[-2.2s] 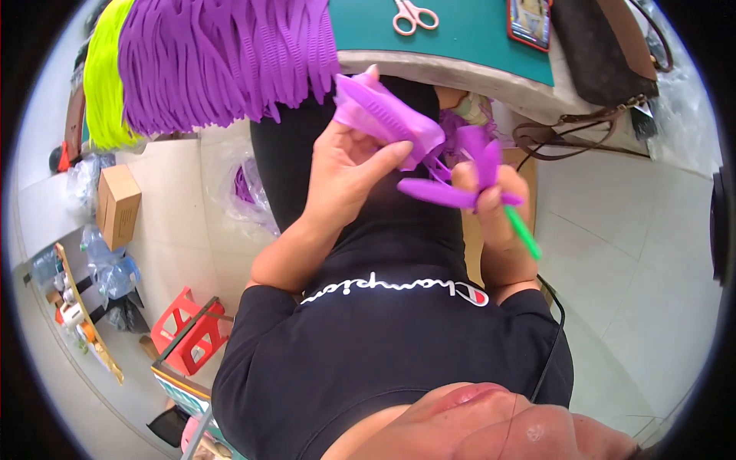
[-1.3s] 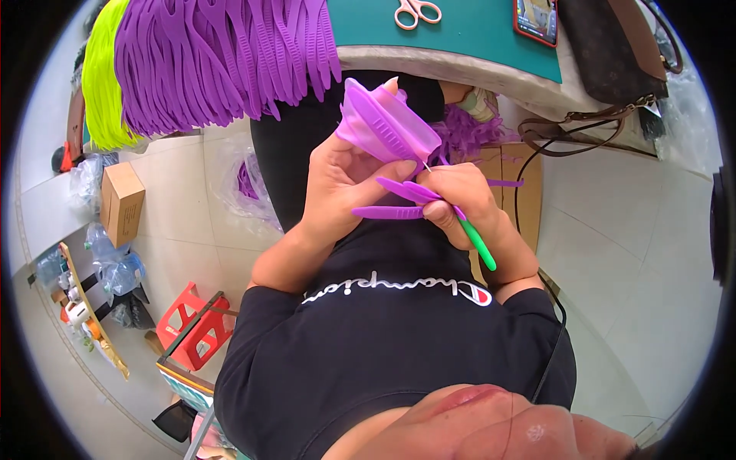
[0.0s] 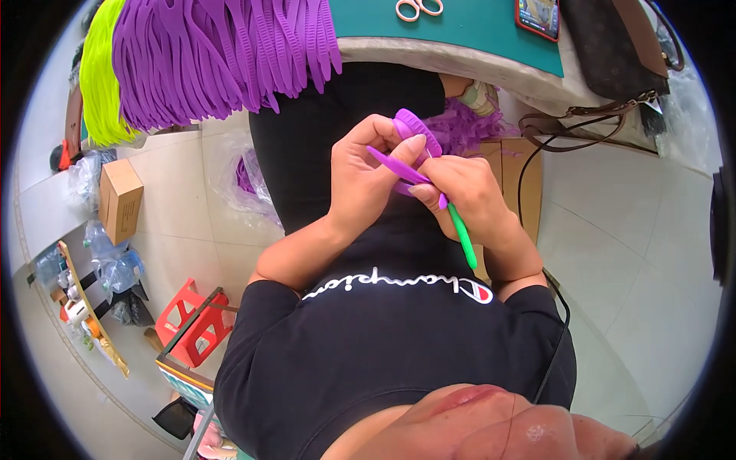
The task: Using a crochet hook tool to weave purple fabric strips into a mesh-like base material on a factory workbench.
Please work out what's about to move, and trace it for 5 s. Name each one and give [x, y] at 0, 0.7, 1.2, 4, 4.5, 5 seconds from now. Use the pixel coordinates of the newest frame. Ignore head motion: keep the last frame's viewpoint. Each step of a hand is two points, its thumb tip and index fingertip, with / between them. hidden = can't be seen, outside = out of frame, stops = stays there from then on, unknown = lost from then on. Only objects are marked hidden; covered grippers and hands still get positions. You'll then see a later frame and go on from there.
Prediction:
green-handled hook tool: [458, 228] [513, 164] [510, 200] hidden hidden hidden
bunch of purple rubber straps: [412, 155] [439, 142] [438, 154] [558, 160] [558, 167] [387, 74]
left hand: [418, 141]/[410, 144] [417, 155]/[413, 136] [420, 156]/[418, 137] [561, 217]/[580, 210] [532, 247]/[537, 240] [286, 291]/[289, 294]
right hand: [410, 191]/[427, 183] [494, 130]/[465, 130] [455, 176]/[454, 168] unknown

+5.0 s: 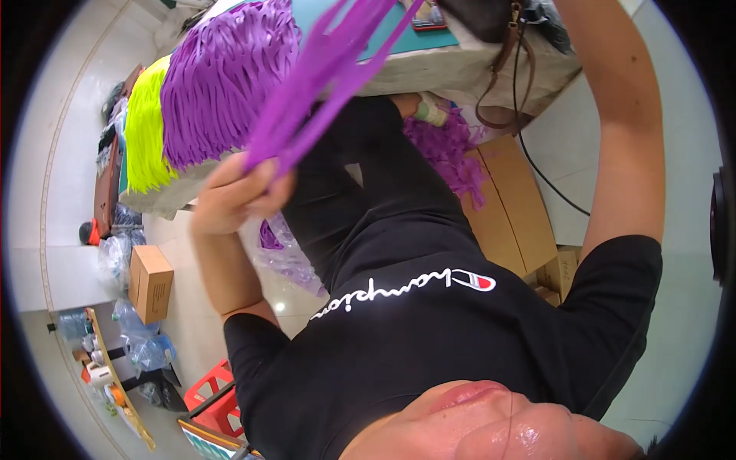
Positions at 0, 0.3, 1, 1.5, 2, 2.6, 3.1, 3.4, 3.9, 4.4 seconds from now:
green-handled hook tool: hidden hidden [336, 136] [313, 137] [219, 95] [237, 187] hidden hidden hidden [289, 138]
bunch of purple rubber straps: [322, 69] [300, 54] [275, 84] [238, 65] [209, 47] [215, 83] hidden hidden hidden hidden
left hand: [267, 165]/[273, 193] [70, 117]/[101, 71] unknown

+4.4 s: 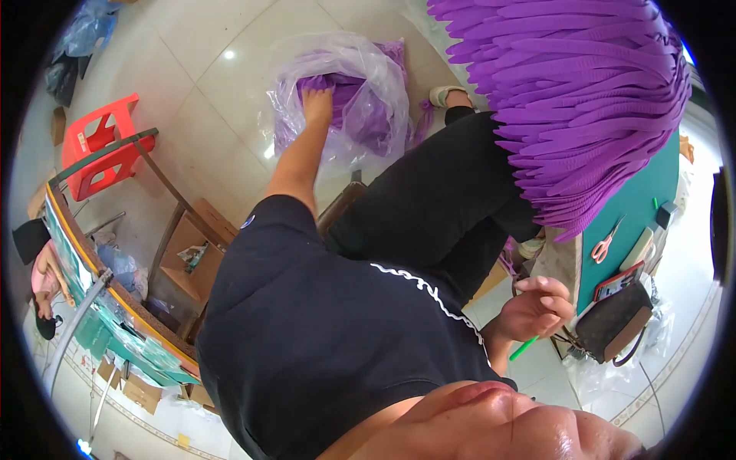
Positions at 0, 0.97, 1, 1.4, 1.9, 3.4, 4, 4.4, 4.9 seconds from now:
green-handled hook tool: [524, 347] [506, 268] [511, 273] [526, 285] [524, 284] [541, 295] [541, 305] [538, 302] [552, 293]
purple webbed sheet of straps: [322, 90] [506, 324] [503, 315] [512, 258] [501, 235] [508, 310] [522, 275] [530, 270] [523, 262]
left hand: [326, 97]/[324, 91] [525, 350]/[600, 304] [533, 293]/[584, 236] [513, 213]/[514, 204] [527, 173]/[524, 176] [494, 285]/[503, 270] [535, 248]/[540, 229] [538, 263]/[538, 214] [533, 267]/[540, 220]
right hand: [554, 326]/[544, 299] [493, 261]/[508, 255] [506, 262]/[519, 261] [530, 261]/[532, 275] [527, 259]/[527, 266] [550, 274]/[552, 286] [547, 288]/[540, 284] [539, 284]/[545, 279] [546, 283]/[546, 274]

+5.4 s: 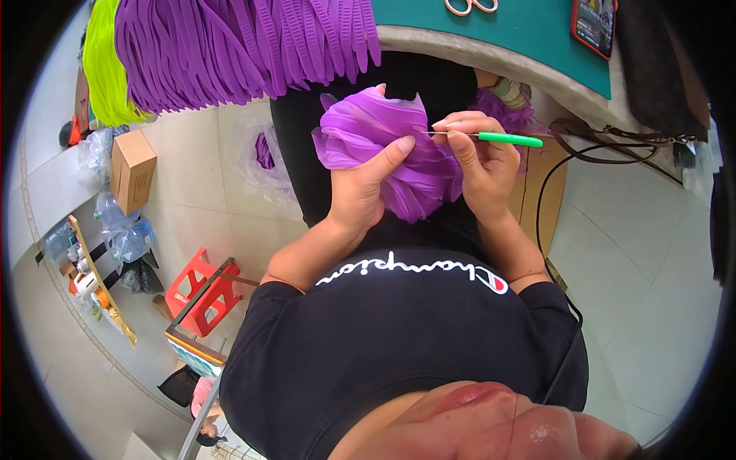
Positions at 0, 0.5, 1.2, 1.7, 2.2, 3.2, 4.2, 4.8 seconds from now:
green-handled hook tool: [495, 137] [500, 124] [458, 147] [474, 160] [565, 165] [603, 202] [474, 237] [426, 138]
purple webbed sheet of straps: [385, 149] [388, 150] [384, 146] [389, 148] [390, 151] [377, 179] [366, 144] [336, 135]
left hand: [410, 140]/[381, 91] [411, 145]/[390, 102] [397, 138]/[388, 110] [396, 135]/[389, 111] [358, 125]/[353, 105] [302, 163]/[311, 137] [390, 131]/[377, 118] [374, 144]/[367, 137]
right hand: [454, 135]/[448, 127] [460, 116]/[461, 112] [425, 142]/[450, 138] [437, 138]/[460, 146] [553, 117]/[561, 140] [599, 146]/[609, 172] [420, 210]/[464, 207] [384, 128]/[409, 128]

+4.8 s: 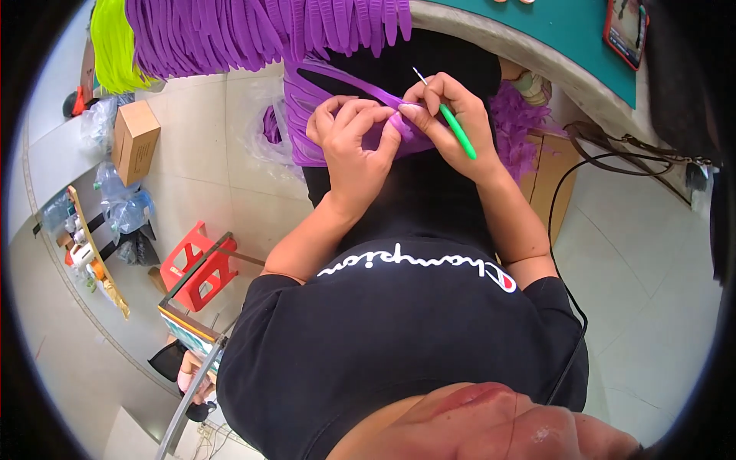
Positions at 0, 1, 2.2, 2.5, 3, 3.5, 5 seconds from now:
green-handled hook tool: [452, 123] [455, 137] [434, 148] [431, 148] [449, 133] [470, 136] [501, 131]
purple webbed sheet of straps: [357, 109] [363, 122] [372, 112] [372, 110] [373, 116] [363, 123] [385, 132]
left hand: [396, 124]/[389, 115] [384, 130]/[360, 73] [378, 101]/[373, 97] [380, 102]/[377, 95] [377, 106]/[377, 101] [341, 95]/[339, 89] [305, 125]/[345, 102]
right hand: [409, 108]/[435, 111] [405, 119]/[436, 122] [390, 120]/[395, 118] [391, 117]/[391, 116] [414, 100]/[422, 107] [416, 100]/[446, 116] [458, 113]/[489, 116]

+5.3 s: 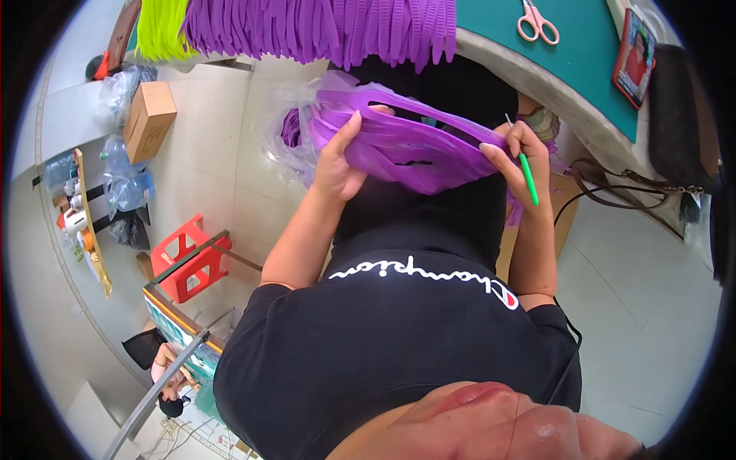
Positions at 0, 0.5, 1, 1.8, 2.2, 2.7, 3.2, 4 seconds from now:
green-handled hook tool: [526, 170] [502, 166] [480, 137] [485, 123] [467, 168] [469, 161] [577, 183] [574, 196]
purple webbed sheet of straps: [403, 144] [386, 132] [387, 131] [390, 128] [393, 131] [392, 130] [395, 129] [408, 132]
left hand: [353, 113]/[379, 100] [396, 133]/[393, 105] [409, 147]/[406, 110] [410, 144]/[400, 107] [400, 132]/[393, 108] [398, 133]/[395, 116] [353, 115]/[355, 101] [390, 129]/[387, 106]
right hand: [486, 147]/[515, 154] [471, 133]/[471, 130] [449, 133]/[437, 134] [455, 117]/[451, 117] [425, 137]/[450, 140] [428, 131]/[449, 143] [567, 135]/[574, 153] [567, 171]/[549, 161]

